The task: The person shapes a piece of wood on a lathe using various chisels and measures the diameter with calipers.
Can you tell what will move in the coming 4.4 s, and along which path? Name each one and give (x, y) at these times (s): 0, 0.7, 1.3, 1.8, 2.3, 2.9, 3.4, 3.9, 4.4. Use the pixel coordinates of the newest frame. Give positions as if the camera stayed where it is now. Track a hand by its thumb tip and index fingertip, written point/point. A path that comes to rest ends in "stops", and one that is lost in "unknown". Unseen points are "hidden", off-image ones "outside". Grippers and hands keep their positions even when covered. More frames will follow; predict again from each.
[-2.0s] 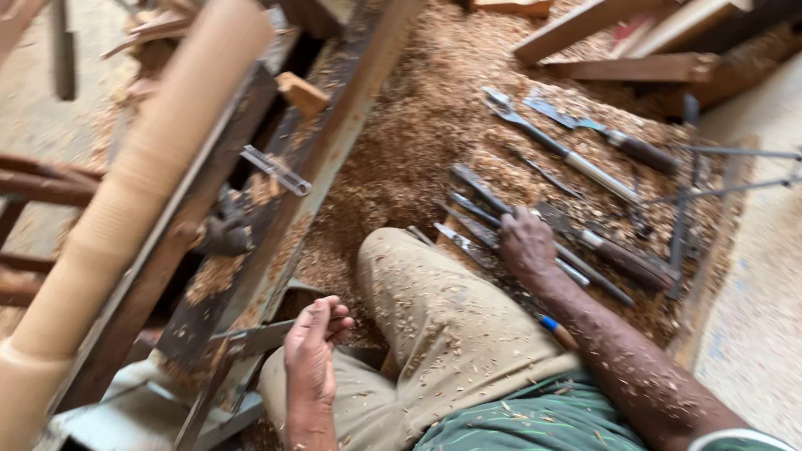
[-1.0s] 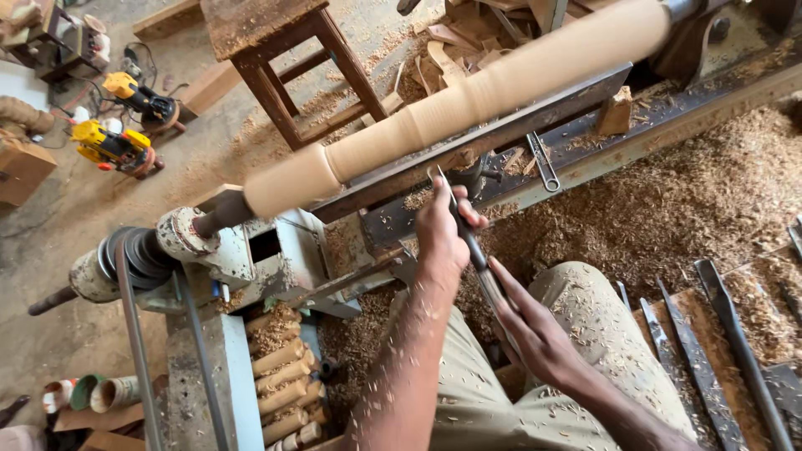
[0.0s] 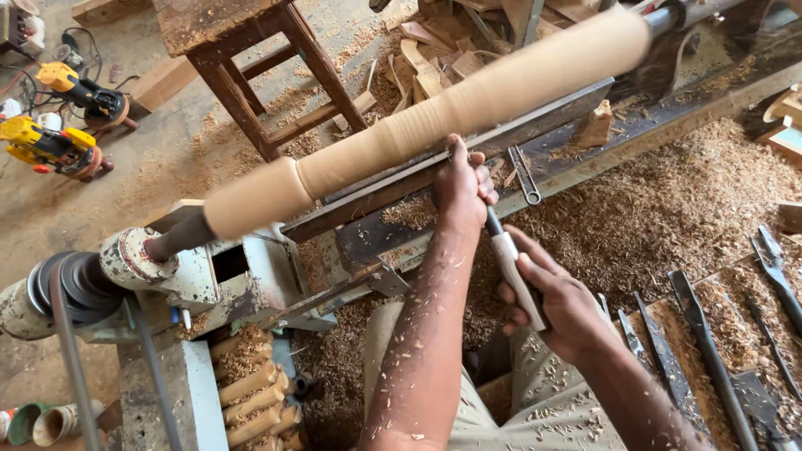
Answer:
gouge with grey metal handle: (494, 228) (437, 252) (624, 338) (708, 386) stops
long gouge with cream handle: (787, 298) (787, 298) (787, 298) outside outside (493, 270) (492, 247) (516, 231) (541, 224)
left hand: (453, 135)/(478, 160) (403, 157)/(423, 181) (429, 290)/(446, 304) (460, 303)/(470, 310) (536, 299)/(537, 297) (421, 165)/(447, 176) (437, 148)/(462, 169) (465, 133)/(491, 158) (496, 119)/(519, 147)
right hand: (523, 257)/(506, 230) (459, 278)/(450, 249) (632, 376)/(629, 363) (785, 405)/outside (719, 366)/(717, 373) (495, 298)/(487, 265) (506, 283)/(499, 254) (534, 267)/(528, 241) (561, 258)/(553, 235)

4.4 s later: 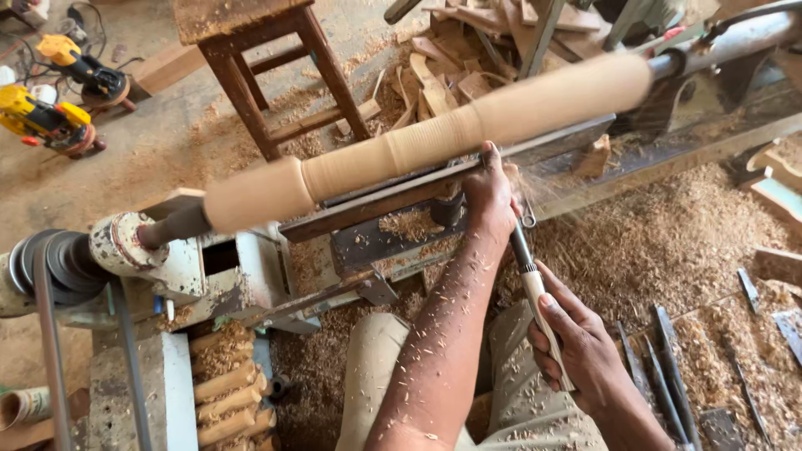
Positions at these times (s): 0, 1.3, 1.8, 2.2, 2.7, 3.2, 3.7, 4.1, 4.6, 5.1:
long gouge with cream handle: (526, 263) (592, 239) (569, 250) (524, 260) (516, 267) (553, 252) (586, 241) (605, 234) (615, 233) (585, 243)
left hand: (489, 141)/(510, 173) (568, 117)/(586, 153) (519, 135)/(543, 163) (471, 150)/(493, 177) (471, 146)/(494, 178) (516, 130)/(535, 163) (556, 115)/(571, 154) (582, 111)/(596, 151) (563, 116)/(583, 148) (534, 125)/(555, 160)
right hand: (544, 295)/(538, 268) (620, 274)/(606, 241) (605, 282)/(588, 250) (555, 297)/(539, 261) (534, 311)/(528, 272) (573, 292)/(567, 256) (610, 272)/(606, 245) (632, 271)/(626, 240) (646, 265)/(638, 229) (611, 277)/(596, 244)

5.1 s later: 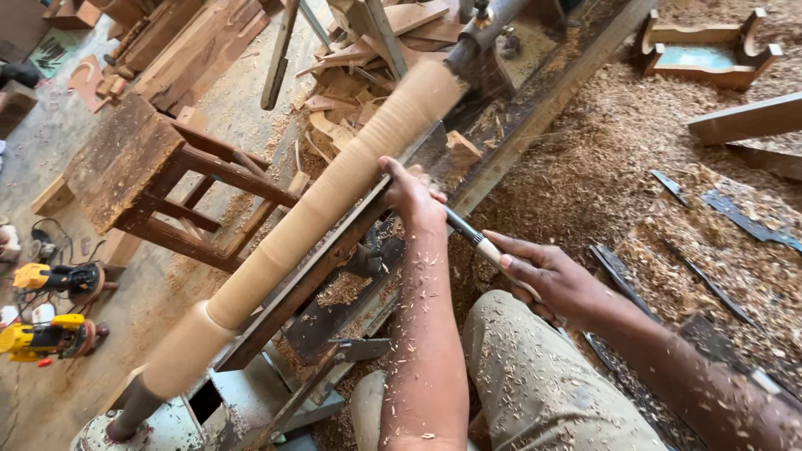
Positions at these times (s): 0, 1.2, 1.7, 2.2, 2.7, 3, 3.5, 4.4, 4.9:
long gouge with cream handle: (475, 237) (489, 223) (436, 277) (394, 325) (423, 287) (439, 268) (458, 239) (493, 199) (500, 182)
left hand: (382, 156)/(416, 175) (396, 145)/(432, 158) (349, 195)/(378, 213) (308, 232)/(338, 244) (340, 191)/(372, 213) (362, 177)/(390, 195) (381, 150)/(411, 167) (414, 112)/(446, 132) (401, 128)/(432, 131)
right hand: (501, 263)/(484, 233) (515, 247)/(502, 220) (455, 313)/(446, 278) (412, 371)/(402, 325) (439, 320)/(430, 290) (450, 302)/(445, 268) (471, 269)/(466, 237) (512, 223)/(506, 199) (528, 198)/(513, 179)

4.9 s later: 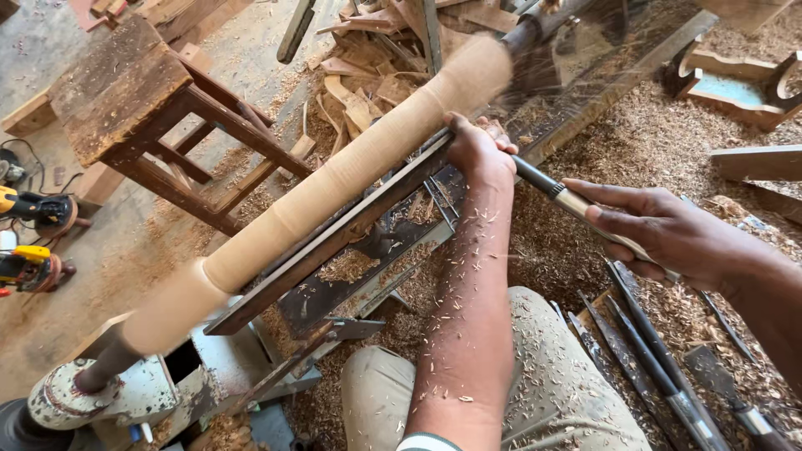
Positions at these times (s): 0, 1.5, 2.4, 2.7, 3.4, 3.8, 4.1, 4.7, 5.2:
long gouge with cream handle: (554, 190) (443, 286) (362, 358) (361, 357) (416, 313) (430, 299) (444, 291) (485, 257) (511, 236)
left hand: (449, 112)/(483, 121) (354, 183)/(386, 202) (275, 248)/(313, 263) (283, 243)/(318, 259) (340, 197)/(374, 219) (350, 193)/(383, 209) (362, 184)/(395, 199) (398, 152)/(428, 172) (423, 133)/(455, 150)
right hand: (591, 215)/(571, 190) (457, 334)/(452, 291) (367, 420)/(369, 366) (362, 423)/(365, 368) (422, 368)/(422, 321) (448, 348)/(438, 305) (455, 335)/(455, 295) (504, 294)/(502, 264) (531, 270)/(527, 239)

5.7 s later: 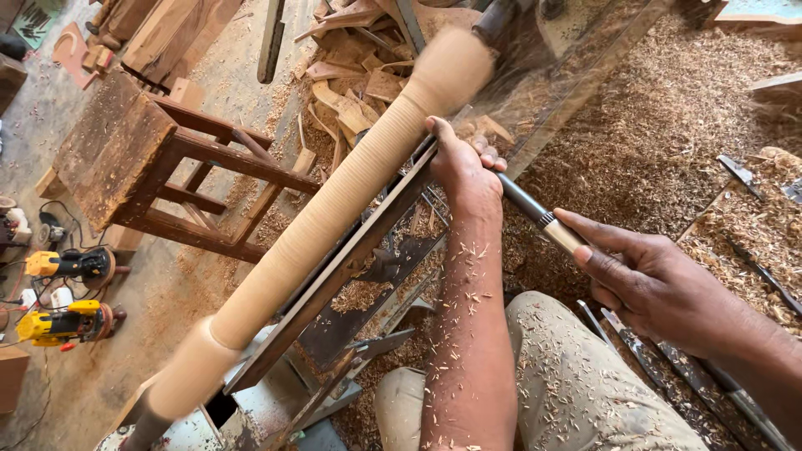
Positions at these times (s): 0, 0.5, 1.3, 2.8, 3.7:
long gouge with cream handle: (545, 219) (549, 212) (590, 264) (406, 349) (371, 388)
left hand: (427, 114)/(464, 137) (438, 102)/(478, 124) (342, 138)/(348, 155) (307, 265)/(345, 262) (277, 301)/(316, 299)
right hand: (577, 259)/(565, 224) (592, 253)/(574, 219) (617, 320)/(606, 287) (392, 434)/(388, 379) outside/(350, 422)

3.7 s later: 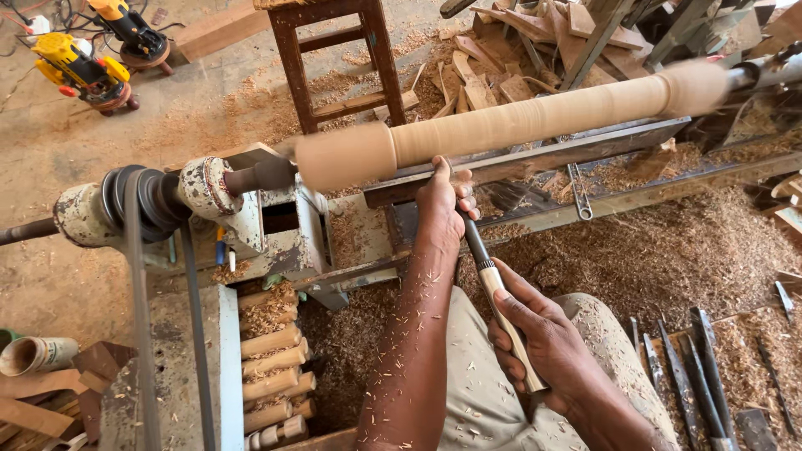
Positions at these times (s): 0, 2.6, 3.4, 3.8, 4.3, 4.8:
long gouge with cream handle: (484, 262) outside outside hidden hidden hidden
wide flat chisel with dark wooden handle: (758, 432) (758, 432) outside (627, 313) (448, 227) (444, 218)
left hand: (437, 152)/(466, 173) (535, 182)/(520, 189) (525, 325)/(522, 325) (572, 258)/(582, 268) (422, 178)/(436, 182) (421, 176)/(432, 183)
right hand: (500, 294)/(491, 263) outside outside (599, 306)/(578, 283) (453, 230)/(443, 210) (450, 220)/(440, 204)

